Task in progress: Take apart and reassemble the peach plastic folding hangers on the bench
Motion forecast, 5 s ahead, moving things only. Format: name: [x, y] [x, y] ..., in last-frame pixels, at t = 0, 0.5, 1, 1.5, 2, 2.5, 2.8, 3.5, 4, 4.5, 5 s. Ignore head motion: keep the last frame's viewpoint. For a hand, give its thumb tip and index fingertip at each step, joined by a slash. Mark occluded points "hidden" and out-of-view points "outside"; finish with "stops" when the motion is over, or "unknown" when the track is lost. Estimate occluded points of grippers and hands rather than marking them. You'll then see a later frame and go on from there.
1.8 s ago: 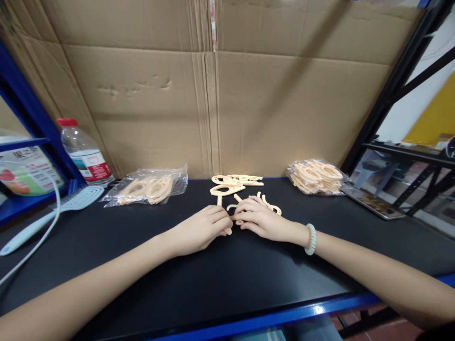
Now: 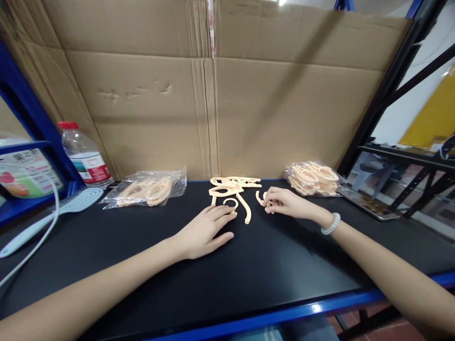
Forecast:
left hand: [232, 235]/[239, 218] [221, 224]/[229, 219] [223, 221]/[228, 217] [224, 221]/[229, 214] stops
right hand: [265, 209]/[265, 209] [301, 178]/[299, 178] [383, 203]/[378, 199] [387, 211]/[376, 195] [377, 200]/[370, 197] [367, 198]/[362, 193] [370, 201]/[364, 193] [372, 209]/[363, 190] [377, 205]/[366, 191] [369, 202]/[364, 190] [368, 200]/[364, 192]

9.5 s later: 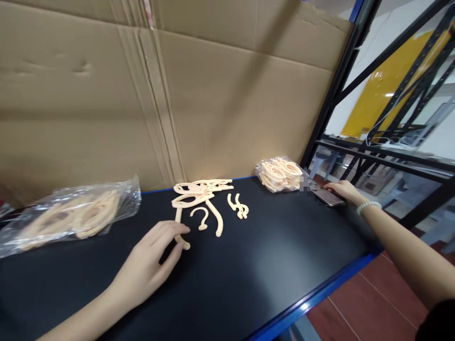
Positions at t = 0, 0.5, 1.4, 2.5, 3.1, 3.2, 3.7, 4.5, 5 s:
peach folding hanger body: hidden [193, 191] [197, 189] [185, 255] [165, 249] [165, 251] [170, 261] [153, 327] [150, 292]
small peach hanger clip: hidden hidden hidden hidden hidden hidden [223, 219] [223, 267] [237, 211]
left hand: [178, 246]/[186, 240] [164, 245]/[176, 239] [172, 253]/[184, 240] [188, 252]/[190, 234] [159, 241]/[159, 242] [158, 242]/[160, 241] [174, 249]/[185, 270] [200, 270]/[199, 290] [189, 247]/[196, 261]

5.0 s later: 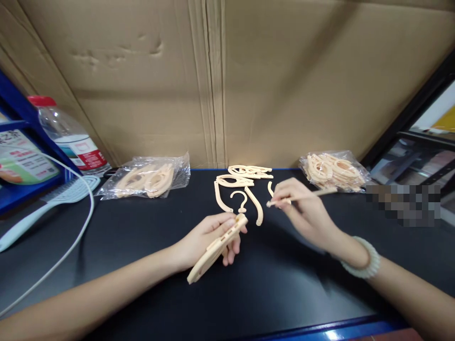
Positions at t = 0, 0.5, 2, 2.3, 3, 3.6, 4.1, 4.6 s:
peach folding hanger body: [217, 249] [224, 236] [230, 231] [225, 221] [225, 221] [227, 223] [230, 235] [225, 212]
small peach hanger clip: [302, 197] [285, 193] stops
peach hanger arm: hidden hidden [277, 211] [296, 185] [257, 200] [266, 199] stops
peach hanger hook: hidden hidden hidden hidden hidden hidden [254, 248] [235, 254]
left hand: [241, 221]/[244, 235] [228, 212]/[236, 204] [240, 219]/[240, 226] [232, 211]/[235, 218] [232, 210]/[235, 217] [236, 214]/[240, 219] [240, 222]/[242, 210] [231, 214]/[236, 197]
right hand: [280, 202]/[274, 208] [285, 191]/[282, 190] [261, 240]/[263, 252] [275, 212]/[270, 216] [265, 223]/[254, 221] [262, 225]/[247, 217] [259, 240]/[246, 236] [261, 213]/[254, 205]

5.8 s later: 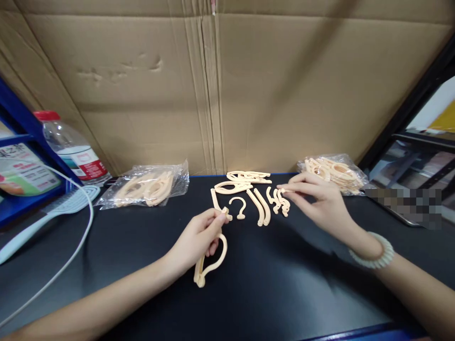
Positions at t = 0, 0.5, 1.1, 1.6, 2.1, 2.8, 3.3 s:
peach folding hanger body: [208, 244] [212, 239] [232, 241] [219, 243] [207, 237] [206, 203] [211, 203]
small peach hanger clip: [281, 192] [269, 193] stops
peach hanger hook: [221, 254] [235, 230] [255, 233] [254, 233] [255, 233] [254, 221] [238, 212]
left hand: [228, 213]/[228, 225] [215, 207]/[213, 215] [231, 240]/[232, 216] [244, 267]/[235, 275] [235, 258]/[231, 267] [213, 220]/[223, 215] [220, 234]/[228, 229]
right hand: [285, 193]/[277, 194] [277, 215]/[258, 204] [251, 267]/[252, 263] [248, 273]/[257, 274] [252, 252]/[248, 251] [253, 232]/[247, 228] [235, 222]/[230, 220]

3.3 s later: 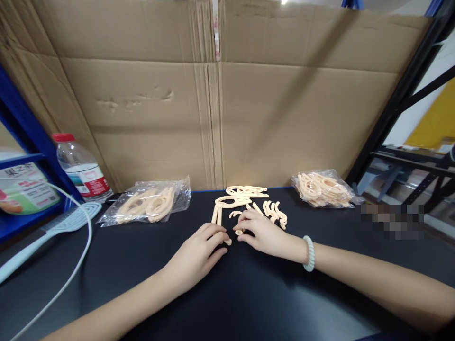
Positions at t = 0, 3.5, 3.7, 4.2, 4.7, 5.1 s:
peach hanger hook: [240, 225] [238, 214] stops
left hand: [224, 248]/[232, 243] [230, 239]/[232, 236] stops

